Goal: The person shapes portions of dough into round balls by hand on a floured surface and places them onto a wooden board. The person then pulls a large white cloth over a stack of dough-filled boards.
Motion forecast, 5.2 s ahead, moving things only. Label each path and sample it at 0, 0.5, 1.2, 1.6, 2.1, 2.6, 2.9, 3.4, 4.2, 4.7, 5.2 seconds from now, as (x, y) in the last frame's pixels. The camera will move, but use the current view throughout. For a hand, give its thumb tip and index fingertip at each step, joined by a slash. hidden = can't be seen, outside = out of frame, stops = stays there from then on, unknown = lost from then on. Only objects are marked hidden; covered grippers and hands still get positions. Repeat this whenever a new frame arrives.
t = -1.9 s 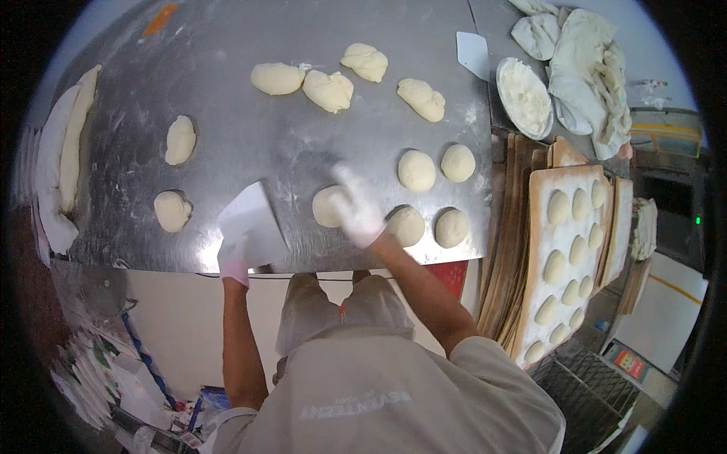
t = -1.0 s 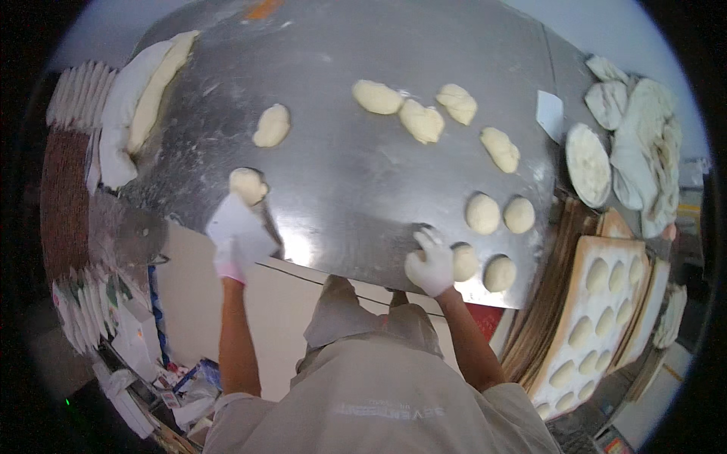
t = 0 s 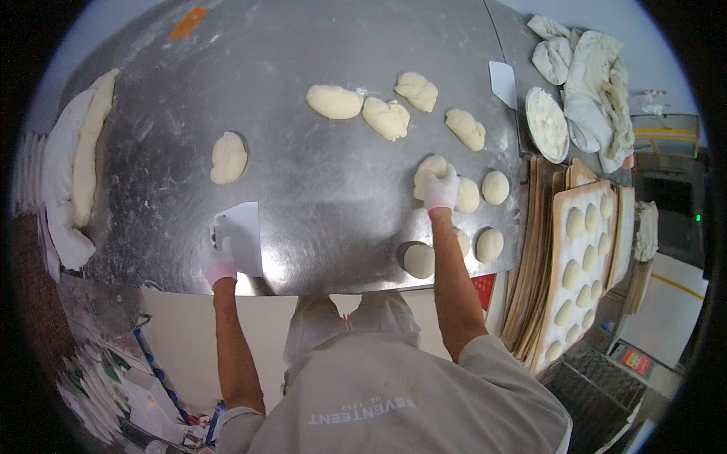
white plastic dough scraper: (239, 238) (238, 239) (238, 239) (238, 239) (238, 239) (238, 239) (238, 239) (238, 239) (238, 239) (238, 239) (303, 244)
dough portion: (431, 177) (331, 236) (326, 236) (326, 219) (335, 213) (357, 218) (373, 208) (366, 197) (391, 212) (383, 207) (383, 207)
left hand: (225, 239)/(212, 224) (309, 226)/(300, 203) (306, 230)/(304, 213) (307, 221)/(306, 211) (315, 214)/(314, 204) (345, 223)/(340, 204) (356, 214)/(356, 200) (350, 207)/(349, 196) (373, 214)/(375, 209) (254, 241)/(228, 234) (280, 246)/(276, 241)
right hand: (414, 167)/(418, 163) (317, 236)/(313, 217) (309, 230)/(305, 202) (311, 209)/(309, 186) (322, 214)/(318, 188) (338, 220)/(333, 193) (350, 209)/(343, 189) (358, 200)/(360, 173) (370, 213)/(366, 193) (355, 254)/(349, 241) (339, 244)/(336, 218)

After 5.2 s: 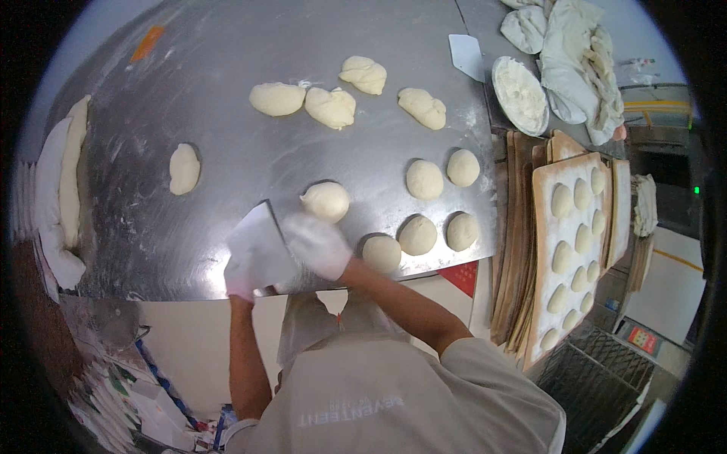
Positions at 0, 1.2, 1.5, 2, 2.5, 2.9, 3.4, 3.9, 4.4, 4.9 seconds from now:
white plastic dough scraper: (261, 245) (296, 210) (135, 219) (257, 196) (191, 209) stops
dough portion: (325, 202) (375, 199) (369, 191) stops
dough portion: (184, 169) (184, 169) (184, 169) (283, 177) (268, 197) (296, 211) (290, 205) (283, 189) (284, 189) (280, 216)
left hand: (235, 249)/(234, 244) (264, 217)/(263, 219) (196, 189)/(190, 189) (225, 180)/(231, 176) (252, 197)/(252, 176) (270, 218)/(270, 201) (274, 211)/(275, 202) (265, 194)/(260, 176) (276, 191)/(270, 178) (271, 220)/(272, 208)
right hand: (284, 243)/(280, 216) (360, 190)/(362, 182) (348, 193)/(359, 175) (257, 172)/(273, 148) (254, 201)/(253, 187) (278, 206)/(292, 175) (280, 210)/(284, 180) (273, 193)/(276, 163) (276, 193)/(277, 171) (280, 214)/(270, 190)

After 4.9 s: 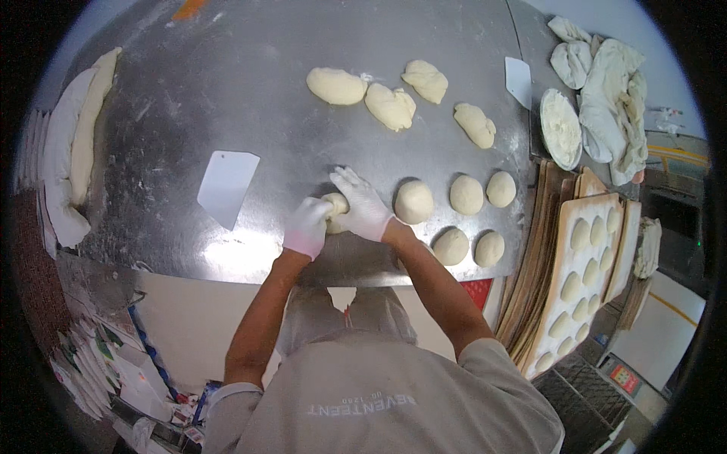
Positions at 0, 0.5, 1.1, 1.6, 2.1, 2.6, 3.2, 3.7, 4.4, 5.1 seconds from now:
white plastic dough scraper: (228, 186) (228, 186) (228, 186) (228, 186) (279, 210) (270, 194) (299, 210) (257, 225) stops
dough portion: (335, 211) (339, 208) (356, 212) (361, 215) (341, 223) (341, 223) (338, 223) (336, 233) stops
left hand: (315, 211)/(317, 198) (318, 207)/(314, 196) (345, 218)/(344, 204) (247, 193)/(223, 175) (270, 229)/(252, 221) (256, 207)/(256, 199) (255, 228)/(251, 221) (268, 188)/(252, 169) (481, 392)/(483, 386) (550, 397)/(554, 390)
right hand: (323, 205)/(316, 179) (328, 209)/(324, 181) (343, 209)/(337, 188) (346, 218)/(336, 204) (283, 255)/(279, 226) (348, 197)/(354, 179) (327, 213)/(330, 192) (431, 281)/(433, 266) (436, 392)/(429, 389) (448, 406)/(443, 405)

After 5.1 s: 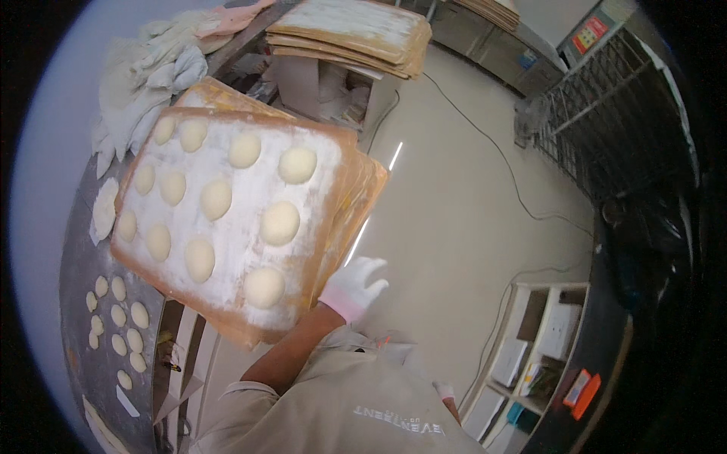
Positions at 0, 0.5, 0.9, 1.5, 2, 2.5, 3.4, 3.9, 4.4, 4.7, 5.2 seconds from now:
large white cloth: (148, 70) (148, 70) (148, 70) (148, 70) (148, 70) (159, 76) (185, 33) (200, 59) (181, 63) (165, 70) (232, 98)
left hand: (367, 282)/(365, 261) (302, 143)/(274, 136) (304, 146)/(284, 140) (287, 117)/(267, 117) (251, 81)/(239, 87) (203, 57)/(195, 58) (153, 38)/(143, 38) (182, 35)/(181, 34) (147, 43)/(141, 44) (155, 34)/(146, 40) (300, 84)/(291, 103)
right hand: (416, 375)/(413, 378) (467, 261)/(466, 265) (459, 166)/(458, 169) (340, 90)/(336, 91) (226, 49)/(222, 50) (159, 49)/(150, 51) outside (207, 6)/(202, 11) (187, 7)/(177, 11) (167, 0)/(158, 3) (158, 28)/(152, 31)

